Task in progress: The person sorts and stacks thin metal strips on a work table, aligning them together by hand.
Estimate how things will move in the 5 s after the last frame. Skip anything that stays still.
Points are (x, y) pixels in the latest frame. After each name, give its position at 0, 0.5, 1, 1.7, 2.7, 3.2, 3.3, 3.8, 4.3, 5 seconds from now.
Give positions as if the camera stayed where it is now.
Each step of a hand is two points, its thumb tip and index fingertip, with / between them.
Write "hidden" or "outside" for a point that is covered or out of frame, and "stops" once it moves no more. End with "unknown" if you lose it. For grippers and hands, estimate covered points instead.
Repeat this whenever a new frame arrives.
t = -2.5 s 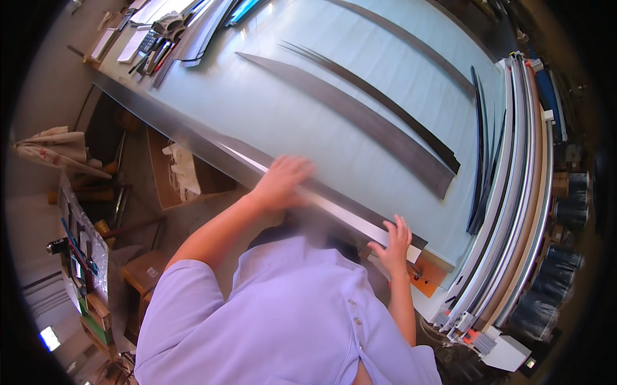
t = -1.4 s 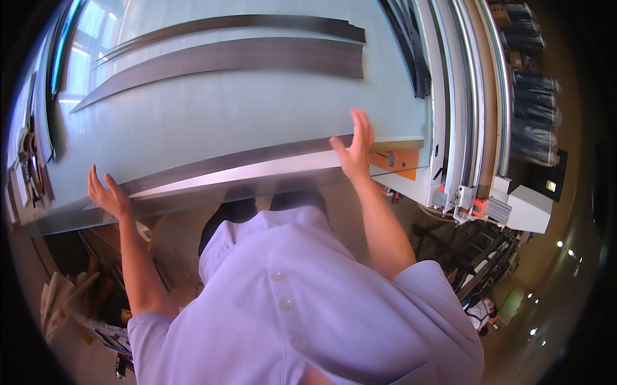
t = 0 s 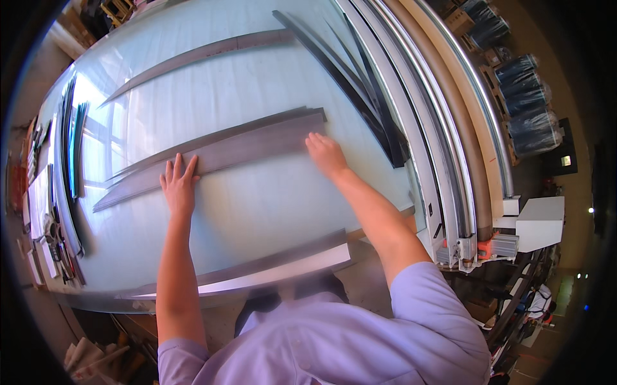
wide gray tapered strip: (224, 155) (225, 157) (225, 157) (215, 148) (227, 210) (219, 214) stops
narrow tapered strip, dark with a white side: (217, 137) (217, 137) (217, 137) (217, 137) (217, 137) (213, 140) (214, 140) (218, 132) (203, 215) (235, 224)
left hand: (194, 178)/(194, 157) (199, 185)/(196, 163) (201, 184)/(198, 162) (193, 175)/(189, 157) (217, 236)/(213, 217) (216, 238)/(212, 220) (217, 238)/(213, 220) (218, 239)/(212, 221) (258, 233)/(251, 211) (302, 203)/(293, 209)
right hand: (314, 147)/(308, 138) (314, 146)/(315, 146) (320, 147)/(320, 146) (308, 102)/(313, 99) (302, 130)/(301, 117) (307, 120)/(308, 119) (309, 120)/(310, 120) (309, 83)/(308, 86) (303, 226)/(304, 224) (339, 192)/(337, 182)

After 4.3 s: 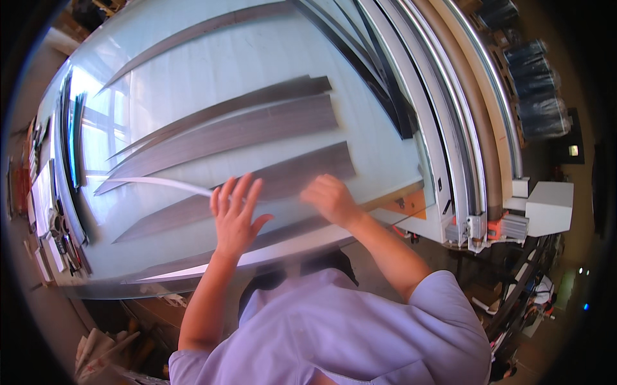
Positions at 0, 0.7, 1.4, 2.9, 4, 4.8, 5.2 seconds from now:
narrow tapered strip, dark with a white side: (204, 192) (248, 196) (247, 195) (236, 200) (236, 200) (222, 209) (219, 213)
left hand: (260, 208)/(253, 185) (306, 175)/(298, 181) (306, 176)/(297, 182) (193, 215)/(183, 224) (192, 215)/(181, 223) (133, 239)/(123, 244) (131, 240)/(123, 243)
right hand: (307, 198)/(308, 197) (345, 163)/(343, 153) (346, 164)/(343, 153) (353, 164)/(349, 150) (237, 177)/(239, 144) (331, 141)/(341, 116) unknown

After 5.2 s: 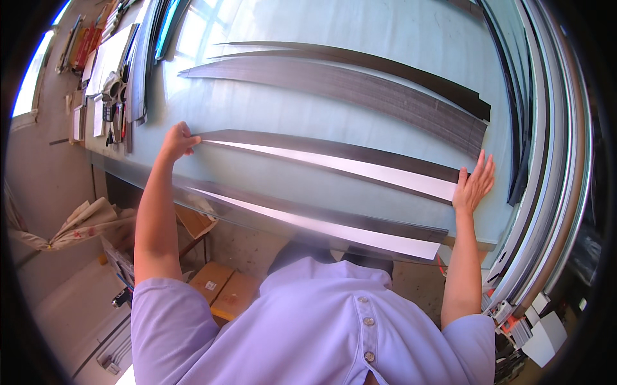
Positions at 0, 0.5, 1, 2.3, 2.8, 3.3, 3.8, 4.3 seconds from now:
wide gray tapered strip: (318, 147) (318, 147) (318, 147) (321, 185) (329, 196) (329, 207) stops
narrow tapered strip, dark with a white side: (318, 160) (323, 159) (323, 159) (322, 210) (329, 216) (325, 219) stops
wide gray tapered strip: (339, 83) (339, 83) (339, 83) (339, 83) (339, 83) (339, 83) (339, 83) (367, 85)
left hand: (199, 138)/(187, 137) (255, 111)/(242, 99) (225, 107)/(201, 89) (285, 215)/(290, 187) (284, 222)/(290, 193) (279, 220)/(294, 191) (322, 151)/(330, 122) (335, 103)/(344, 79)

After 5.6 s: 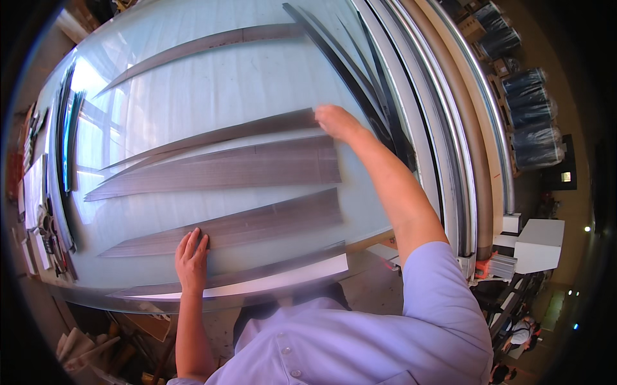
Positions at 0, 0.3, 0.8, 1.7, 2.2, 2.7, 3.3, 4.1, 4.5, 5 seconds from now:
narrow tapered strip, dark with a white side: (220, 135) (217, 136) (215, 127) (219, 231) (223, 230) (218, 234) (223, 233) (225, 232) (225, 237) (223, 239)
left hand: (204, 252)/(205, 238) (204, 252)/(205, 237) (205, 251)/(206, 234) (279, 214)/(268, 221) (279, 216)/(269, 220) (279, 219)/(261, 218) (184, 243)/(173, 249) (188, 244)/(177, 250) (193, 246)/(182, 250) (189, 246)/(175, 251)
right hand: (322, 124)/(322, 123) (327, 116)/(324, 115) (328, 75)/(324, 75) (335, 203)/(332, 191) (332, 205)/(331, 192) (334, 204)/(331, 191) (337, 203)/(335, 189) (340, 204)/(337, 190) (241, 216)/(246, 195) (308, 192)/(321, 166)

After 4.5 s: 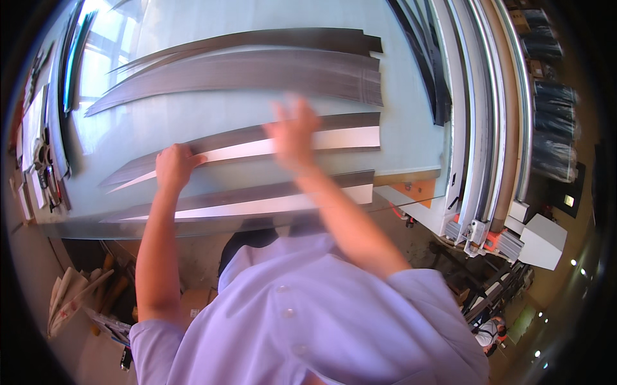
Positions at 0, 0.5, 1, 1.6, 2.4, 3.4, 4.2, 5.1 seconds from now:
wide gray tapered strip: (239, 137) (239, 137) (239, 137) (239, 137) (239, 137) (239, 133) (245, 187) (256, 193)
narrow tapered strip, dark with a white side: (241, 150) (239, 152) (224, 156) (210, 158) (210, 158) (240, 149) (247, 202) (258, 206)
wide gray tapered strip: (236, 69) (236, 69) (236, 69) (236, 69) (236, 69) (236, 69) (236, 69) (286, 42)
left hand: (203, 159)/(190, 163) (199, 159)/(181, 165) (131, 178)/(117, 180) (113, 157)/(111, 160) (123, 143)/(100, 135) (217, 165)/(210, 131) (219, 222)/(214, 187) (231, 213)/(220, 181)
right hand: (266, 125)/(275, 102) (342, 112)/(361, 88) (345, 111)/(364, 85) (365, 107)/(379, 87) (364, 108)/(384, 86) (316, 155)/(310, 127) (351, 194)/(365, 183) (379, 112)/(380, 105)

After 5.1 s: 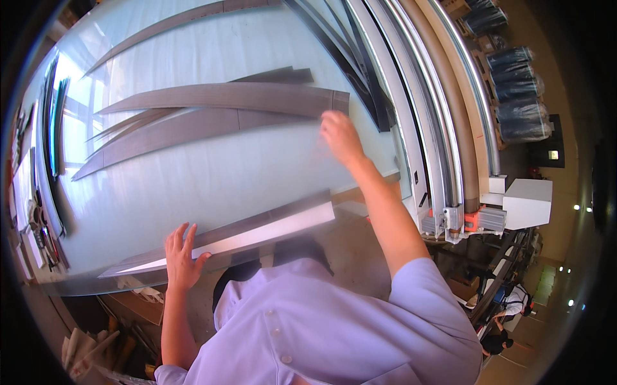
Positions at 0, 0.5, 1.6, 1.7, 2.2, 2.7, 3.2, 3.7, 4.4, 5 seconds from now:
wide gray tapered strip: (227, 95) (229, 173) (219, 172) (212, 169) stops
narrow tapered strip, dark with a white side: (159, 115) (159, 115) (195, 96) (196, 94) (172, 152) (197, 187) (203, 184) (204, 185) (213, 184) (209, 186)
left hand: (209, 253)/(194, 226) (221, 211)/(218, 182) (220, 206)/(218, 182) (221, 206)/(217, 182) (224, 195)/(206, 165) (257, 167)/(246, 172) (266, 164)/(252, 162) (266, 163)/(254, 163) (163, 202)/(154, 211) (167, 201)/(160, 208)
right hand: (323, 136)/(322, 130) (306, 175)/(302, 168) (292, 78)/(294, 78) (294, 78)/(295, 78) (283, 156)/(282, 153) (324, 145)/(317, 136) (319, 151)/(314, 139) (321, 150)/(315, 138) (324, 150)/(319, 136) (329, 150)/(322, 136)

